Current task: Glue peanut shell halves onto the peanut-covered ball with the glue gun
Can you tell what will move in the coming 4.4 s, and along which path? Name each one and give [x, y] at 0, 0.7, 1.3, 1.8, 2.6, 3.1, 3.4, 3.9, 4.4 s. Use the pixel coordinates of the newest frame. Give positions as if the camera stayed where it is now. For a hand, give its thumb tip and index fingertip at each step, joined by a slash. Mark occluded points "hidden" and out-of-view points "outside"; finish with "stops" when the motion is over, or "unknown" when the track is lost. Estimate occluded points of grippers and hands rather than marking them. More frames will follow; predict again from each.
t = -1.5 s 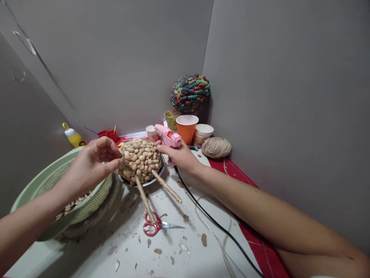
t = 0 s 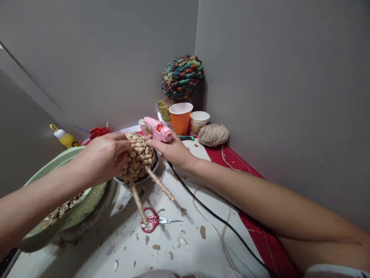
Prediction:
pink hot glue gun: [158, 130] [159, 131] [158, 130] [159, 130] [154, 137] [153, 138] [153, 140] [157, 136] [160, 131]
peanut-covered ball with two stick legs: [135, 156] [135, 156] [135, 156] [135, 156] [132, 157] [131, 155] [129, 153] [129, 150] [130, 149]
round metal plate: [136, 164] [136, 164] [136, 164] [136, 164] [133, 163] [133, 161] [132, 157] [131, 153] [131, 152]
left hand: [127, 156]/[130, 159] [121, 147]/[117, 129] [131, 151]/[129, 130] [120, 139]/[121, 134] [124, 151]/[126, 155] [123, 149]/[125, 153] [120, 148]/[123, 150] [115, 143]/[116, 141] [117, 144]/[116, 126]
right hand: [148, 142]/[148, 143] [147, 142]/[147, 142] [148, 142]/[148, 143] [148, 143]/[148, 141] [145, 149]/[146, 145] [145, 149]/[146, 146] [144, 153]/[144, 147] [146, 148]/[147, 145] [148, 142]/[152, 142]

